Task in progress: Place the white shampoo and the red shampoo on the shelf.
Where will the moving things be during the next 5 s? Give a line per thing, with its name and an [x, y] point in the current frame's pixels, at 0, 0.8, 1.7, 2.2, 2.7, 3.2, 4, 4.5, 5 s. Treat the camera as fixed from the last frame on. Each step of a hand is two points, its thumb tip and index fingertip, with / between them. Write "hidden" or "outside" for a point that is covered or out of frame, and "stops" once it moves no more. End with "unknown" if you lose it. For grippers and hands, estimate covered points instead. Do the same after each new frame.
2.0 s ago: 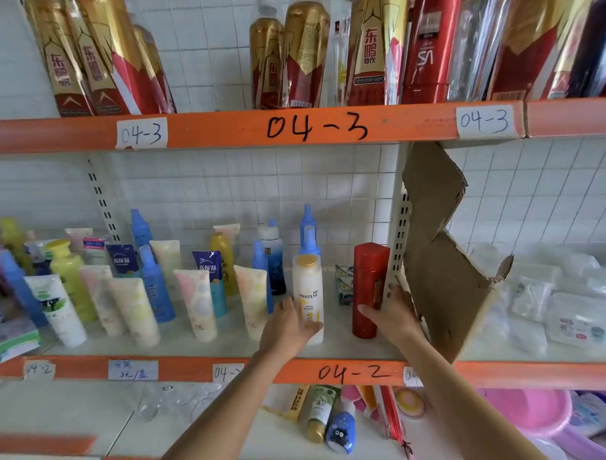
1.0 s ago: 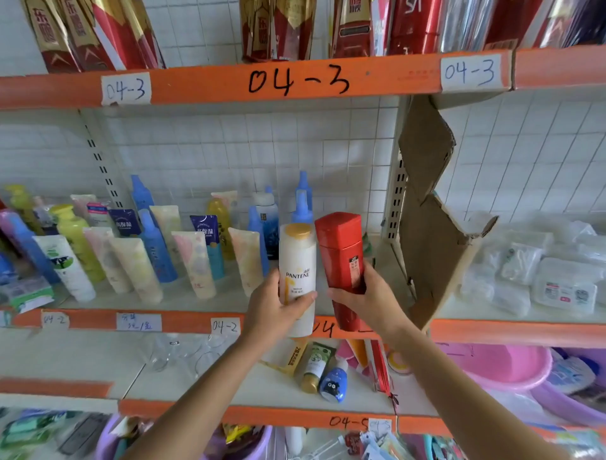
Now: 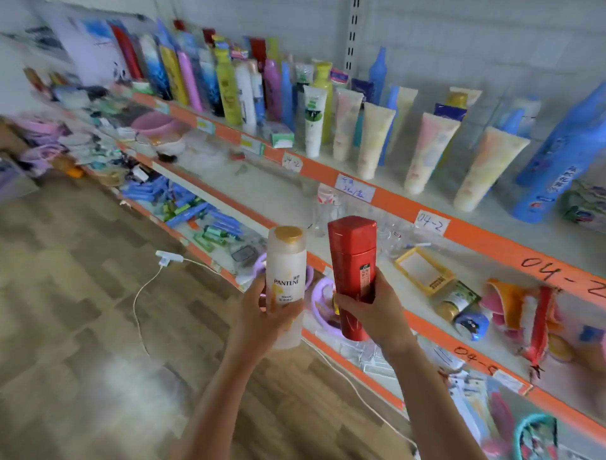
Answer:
white Pantene shampoo bottle: [286, 285] [169, 216] [110, 156] [110, 121] [92, 108] [108, 91] [94, 71] stops
red shampoo bottle: [354, 276] [218, 196] [132, 132] [130, 104] [97, 92] [109, 71] [97, 38] [106, 41] [109, 43]
left hand: [302, 305]/[288, 286] [177, 222]/[166, 210] [110, 153]/[102, 150] [109, 116]/[107, 115] [88, 107]/[83, 100] [104, 91]/[103, 84] [94, 73]/[87, 63] stops
right hand: [333, 300]/[346, 277] [209, 216]/[223, 201] [131, 150]/[145, 139] [129, 122]/[144, 115] [101, 110]/[117, 104] [114, 90]/[127, 83] [104, 55]/[118, 49] [113, 56]/[131, 52] [118, 60]/[136, 54]

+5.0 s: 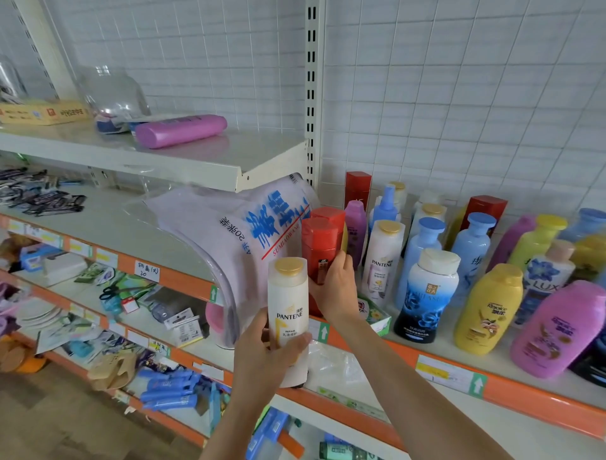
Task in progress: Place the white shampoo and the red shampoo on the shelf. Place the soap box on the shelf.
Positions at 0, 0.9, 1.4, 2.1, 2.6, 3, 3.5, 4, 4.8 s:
white Pantene shampoo bottle: [289, 320] [365, 305] [416, 299] [378, 281] [370, 281] stops
green and white soap box: [375, 317] [365, 315] [359, 314] [340, 339] [341, 334] [344, 306] [416, 262] [505, 303] [545, 356]
left hand: [310, 335]/[291, 312] [380, 328]/[370, 306] [366, 311]/[344, 316] [332, 342]/[322, 333] [332, 337]/[324, 327] [329, 316]/[328, 298] [396, 265]/[407, 237] [466, 284]/[465, 279] [439, 238]/[437, 232]
right hand: [302, 274]/[331, 253] [356, 288]/[365, 258] [405, 277]/[422, 255] [366, 261]/[381, 234] [358, 262]/[363, 227] [366, 233]/[369, 215] [405, 227]/[403, 225] [499, 271]/[512, 259] [536, 326]/[551, 305]

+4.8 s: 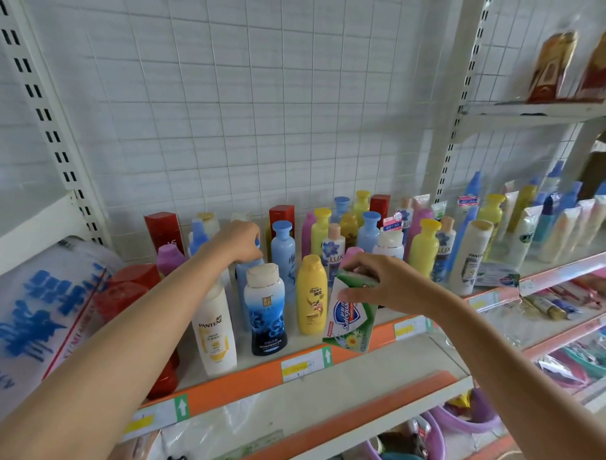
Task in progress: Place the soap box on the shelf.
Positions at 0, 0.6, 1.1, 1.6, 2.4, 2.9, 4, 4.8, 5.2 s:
green and white soap box: [350, 312] [349, 307] [379, 304] [457, 312] [451, 274] [461, 271] outside outside [565, 243]
white facial cleanser tube with pink and blue top: [392, 226] [392, 226] [392, 226] [392, 226] [395, 248] [462, 171] outside outside outside
left hand: [258, 253]/[255, 248] [257, 251]/[254, 245] [350, 238]/[344, 237] [444, 247]/[438, 239] [400, 235]/[393, 230] [461, 150]/[453, 143] outside outside outside
right hand: [338, 295]/[341, 274] [354, 290]/[352, 270] [406, 285]/[403, 267] [503, 290]/[500, 274] [487, 239]/[485, 225] [515, 237]/[510, 225] outside outside outside

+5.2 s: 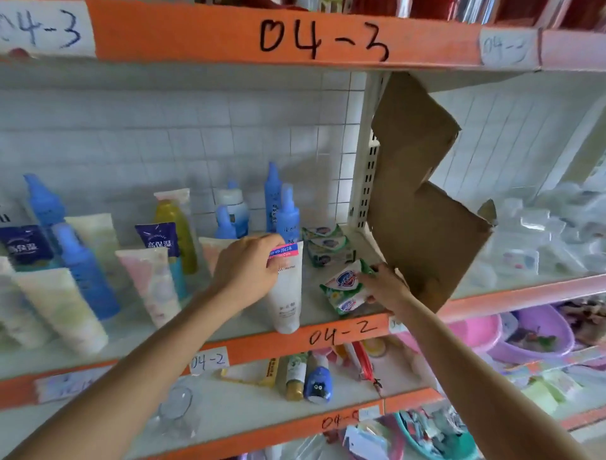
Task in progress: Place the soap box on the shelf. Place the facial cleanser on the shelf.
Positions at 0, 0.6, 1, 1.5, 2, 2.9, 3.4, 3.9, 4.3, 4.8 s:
green and white soap box: [347, 287] [327, 269] [326, 269] [341, 269] [355, 268] [355, 268] [355, 268] [355, 268] [355, 268] hidden
white facial cleanser tube with pink and blue top: [285, 287] [284, 287] [287, 288] [267, 293] [227, 294] [218, 299] [98, 286] outside [13, 281] [15, 281]
navy and teal tube: [163, 251] [163, 251] [163, 251] [163, 251] [159, 246] [152, 235] outside outside outside [0, 247]
left hand: [281, 255]/[280, 251] [287, 254]/[281, 244] [287, 256]/[285, 247] [249, 269]/[242, 238] [157, 240]/[162, 238] [151, 228]/[145, 230] outside outside outside outside/[5, 239]
right hand: [353, 273]/[365, 275] [321, 281]/[332, 260] [331, 258]/[326, 242] [259, 277]/[262, 260] [227, 275]/[226, 262] [222, 280]/[227, 259] [118, 261]/[119, 251] outside [20, 247]/[28, 238] [24, 251]/[34, 241]

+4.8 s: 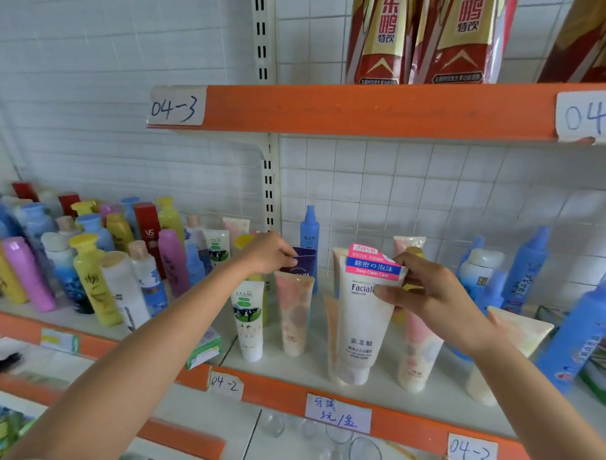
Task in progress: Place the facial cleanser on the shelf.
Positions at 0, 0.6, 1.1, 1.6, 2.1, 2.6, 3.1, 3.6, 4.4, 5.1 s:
white facial cleanser tube with pink and blue top: [365, 316] [317, 305] [209, 275] [131, 238] [147, 233] [108, 183] [178, 214] [210, 220] [249, 271] [251, 271]
yellow shampoo bottle: [252, 275] [252, 275] [252, 275] [252, 275] [252, 275] [252, 275] [252, 275] [259, 277] [274, 232] [268, 219]
left hand: [295, 260]/[298, 259] [283, 248]/[291, 249] [205, 241]/[207, 230] [133, 208]/[124, 200] [146, 202]/[141, 196] [101, 158]/[87, 154] [177, 187]/[171, 182] [209, 192]/[207, 188] [242, 250]/[246, 248] [247, 239]/[252, 235]
right hand: [373, 290]/[379, 282] [324, 280]/[329, 271] [213, 249]/[217, 233] [221, 276]/[226, 268] [237, 296]/[246, 285] [194, 268]/[199, 255] [236, 255]/[243, 231] [243, 259]/[256, 236] [268, 211]/[290, 182] [260, 199]/[295, 162]

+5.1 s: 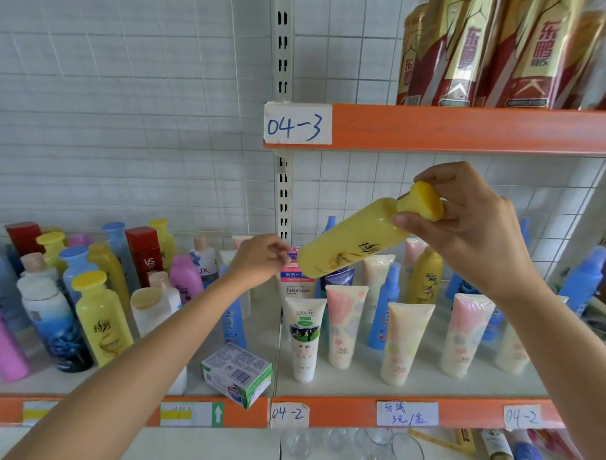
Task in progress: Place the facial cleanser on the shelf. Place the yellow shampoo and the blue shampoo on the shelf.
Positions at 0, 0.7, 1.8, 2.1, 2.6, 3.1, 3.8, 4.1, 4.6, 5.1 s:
yellow shampoo bottle: [365, 234] [344, 275] [485, 277] [512, 278] [515, 278] [506, 307] [512, 296] [509, 289] [502, 287] [454, 314]
blue spray bottle: [384, 308] [384, 308] [529, 284] [526, 298] [525, 305] outside stops
blue and white shampoo bottle: [480, 271] [480, 271] [480, 271] [480, 271] [480, 271] [480, 271] [480, 271] [482, 277] [514, 244] [548, 247]
left hand: [290, 256]/[291, 251] [379, 287]/[357, 261] [520, 269]/[494, 265] [557, 272]/[515, 260] [554, 271]/[515, 261] [550, 305]/[498, 287] [558, 288]/[508, 277] [555, 282]/[510, 267] [537, 280]/[501, 261] [498, 303]/[440, 286]
right hand: [393, 215]/[414, 178] [385, 253]/[383, 215] [528, 255]/[527, 245] [533, 275]/[531, 269] [531, 276]/[512, 268] [530, 271]/[484, 256] [496, 243]/[487, 236] [484, 258]/[475, 243] [518, 234]/[512, 216] [556, 245]/[544, 215]

